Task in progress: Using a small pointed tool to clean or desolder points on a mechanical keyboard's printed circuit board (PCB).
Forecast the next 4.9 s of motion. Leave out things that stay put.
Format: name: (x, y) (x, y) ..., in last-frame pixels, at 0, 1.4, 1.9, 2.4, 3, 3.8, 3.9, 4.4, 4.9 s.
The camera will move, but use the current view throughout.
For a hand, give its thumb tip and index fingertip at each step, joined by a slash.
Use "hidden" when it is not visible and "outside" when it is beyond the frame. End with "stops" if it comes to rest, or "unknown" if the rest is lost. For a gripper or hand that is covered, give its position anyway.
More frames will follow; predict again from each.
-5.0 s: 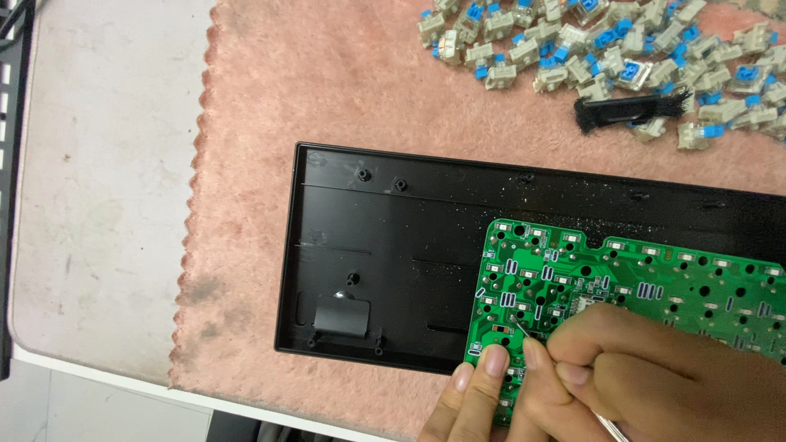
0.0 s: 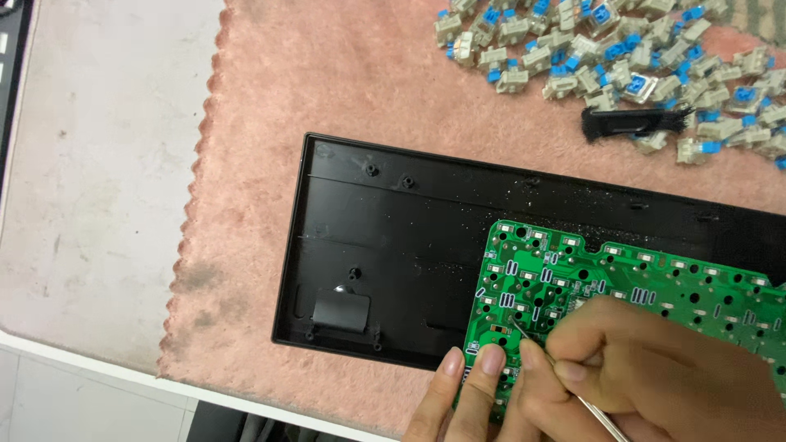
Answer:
small silver precision screwdriver: (577, 395) (585, 398) (595, 389) (598, 393) outside outside outside outside (586, 382)
small black cleaning brush: (634, 123) (634, 123) (634, 123) (634, 123) (634, 123) (593, 232) (569, 320) (518, 323) (561, 222)
left hand: (556, 385)/(531, 357) (565, 388)/(532, 358) (564, 385)/(542, 363) (567, 392)/(540, 364) (590, 433)/(598, 414) outside outside outside outside
right hand: (573, 373)/(593, 403) (571, 385)/(592, 408) (554, 359)/(623, 396) (553, 358)/(564, 386) (752, 307)/(766, 285) (696, 338)/outside outside outside (538, 382)/(574, 383)

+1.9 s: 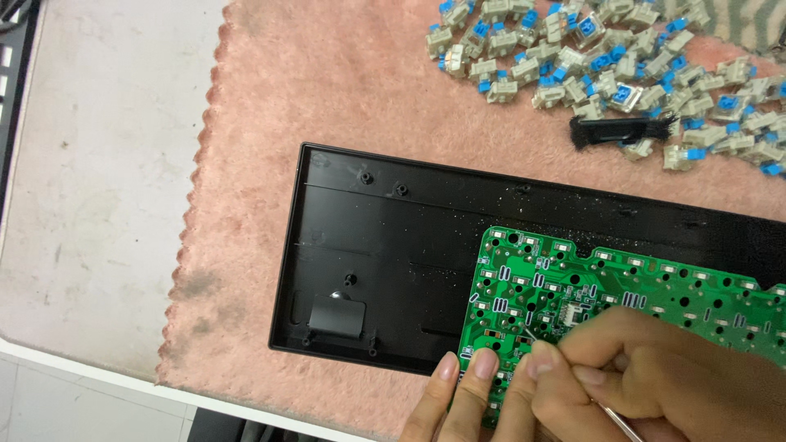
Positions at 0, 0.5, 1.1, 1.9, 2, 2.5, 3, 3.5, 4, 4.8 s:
small silver precision screwdriver: (588, 393) (588, 395) outside outside outside outside (566, 382) outside (667, 411) (586, 411)
small black cleaning brush: (620, 130) (620, 130) (620, 130) (581, 237) (560, 324) (510, 327) (550, 227) (596, 112) (604, 139) (604, 139)
left hand: (555, 388)/(533, 366) (558, 395)/(532, 367) (579, 435)/(587, 416) outside outside outside outside outside (552, 429)/(565, 419) (546, 399)/(549, 377)
right hand: (548, 363)/(616, 400) (545, 362)/(555, 389) (730, 309)/(744, 287) (672, 339)/outside outside outside (519, 382)/(556, 384) (615, 220)/(780, 304) (591, 368)/(615, 362) (556, 347)/(614, 439)

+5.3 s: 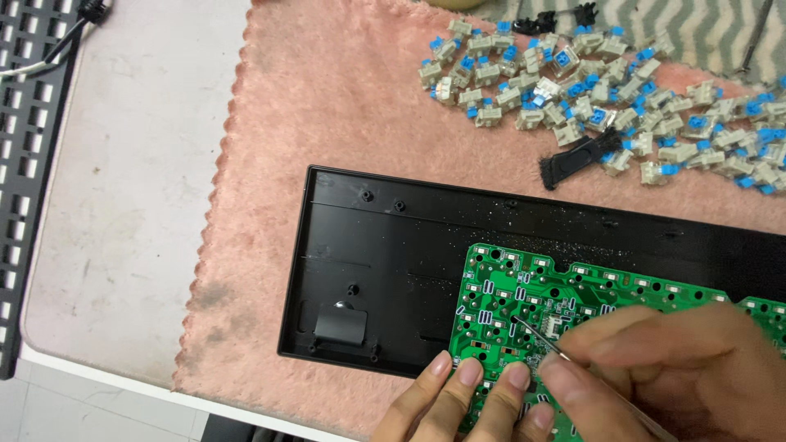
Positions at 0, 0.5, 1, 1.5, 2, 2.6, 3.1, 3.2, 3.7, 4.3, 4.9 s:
small silver precision screwdriver: (594, 383) (570, 411) (570, 407) (569, 409) (568, 411) (568, 412) (571, 413) (578, 415) (607, 396) (608, 385) (605, 377)
left hand: (547, 414)/(545, 396) (530, 375)/(512, 376) (533, 397)/(512, 374) (535, 390)/(514, 371) (531, 398)/(511, 375) (532, 400)/(509, 376) (532, 406)/(517, 372) (537, 401)/(515, 372) (535, 392)/(508, 366) stops
right hand: (549, 383)/(598, 364) (528, 373)/(550, 407) (517, 375)/(576, 431) (515, 366)/(579, 431) (516, 368)/(579, 437) (509, 362)/(594, 435) (510, 360)/(604, 435) (523, 361)/(617, 434) (543, 349)/(647, 391) (539, 343)/(639, 385) (537, 327)/(634, 385)

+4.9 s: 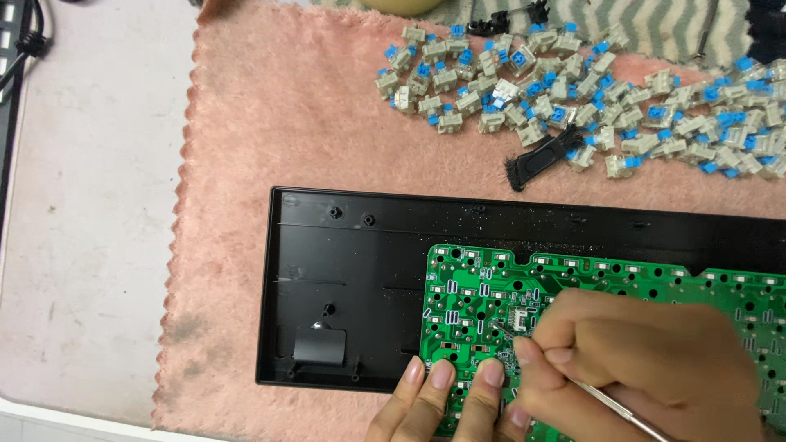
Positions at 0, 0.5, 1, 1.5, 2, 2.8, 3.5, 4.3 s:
small silver precision screwdriver: (582, 386) (584, 388) (605, 390) (604, 390) (609, 374) (621, 376) (570, 412) (574, 414)
left hand: (519, 401)/(489, 373) (513, 399)/(500, 362) (517, 402)/(503, 364) (517, 404)/(505, 362) (517, 404)/(508, 360) (516, 398)/(506, 359) (519, 391)/(501, 369) (515, 400)/(498, 367)
right hand: (514, 338)/(610, 393) (512, 340)/(607, 395) (526, 345)/(634, 392) (527, 349)/(631, 397) (526, 347)/(618, 386) (528, 324)/(605, 358) (513, 355)/(585, 427) (513, 353)/(606, 426)

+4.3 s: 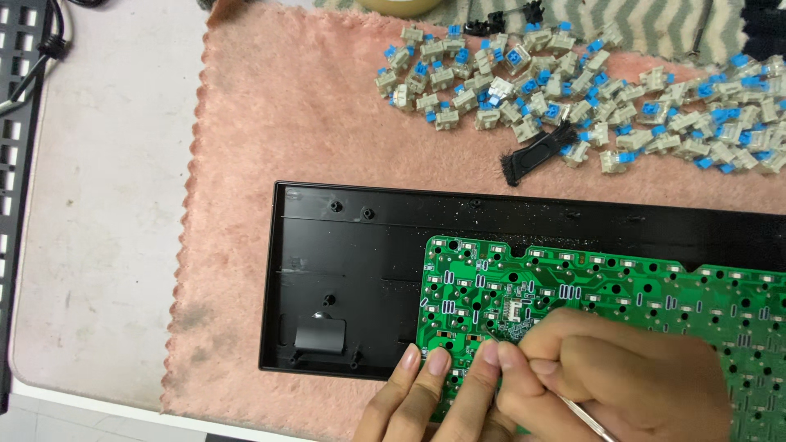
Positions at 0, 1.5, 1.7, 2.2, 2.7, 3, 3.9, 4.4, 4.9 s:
small silver precision screwdriver: (560, 398) (568, 397) (566, 396) (572, 400) stops
left hand: (506, 387)/(491, 356) (513, 386)/(510, 359) (510, 376)/(500, 354) (512, 380)/(516, 367) (510, 382)/(519, 365) (512, 376)/(509, 355) (514, 385)/(517, 363) (511, 380)/(508, 355) (509, 376)/(505, 353)
right hand: (503, 341)/(590, 409) (503, 349)/(594, 410) (504, 344)/(598, 407) (500, 341)/(600, 407) (504, 345)/(608, 408) (500, 349)/(597, 413) (507, 341)/(615, 406) (505, 340)/(611, 408) (505, 338)/(607, 401)

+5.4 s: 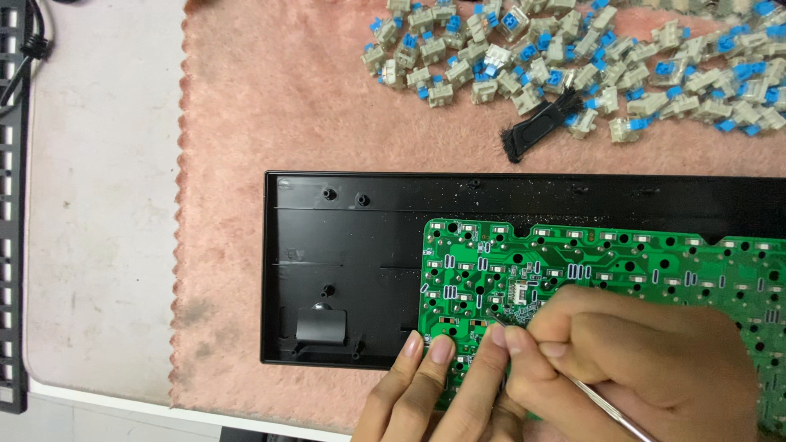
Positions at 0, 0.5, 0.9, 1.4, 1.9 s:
right hand: (500, 323)/(604, 388) (506, 332)/(594, 393) (514, 340)/(592, 396) (534, 338)/(604, 391) (524, 345)/(579, 394)

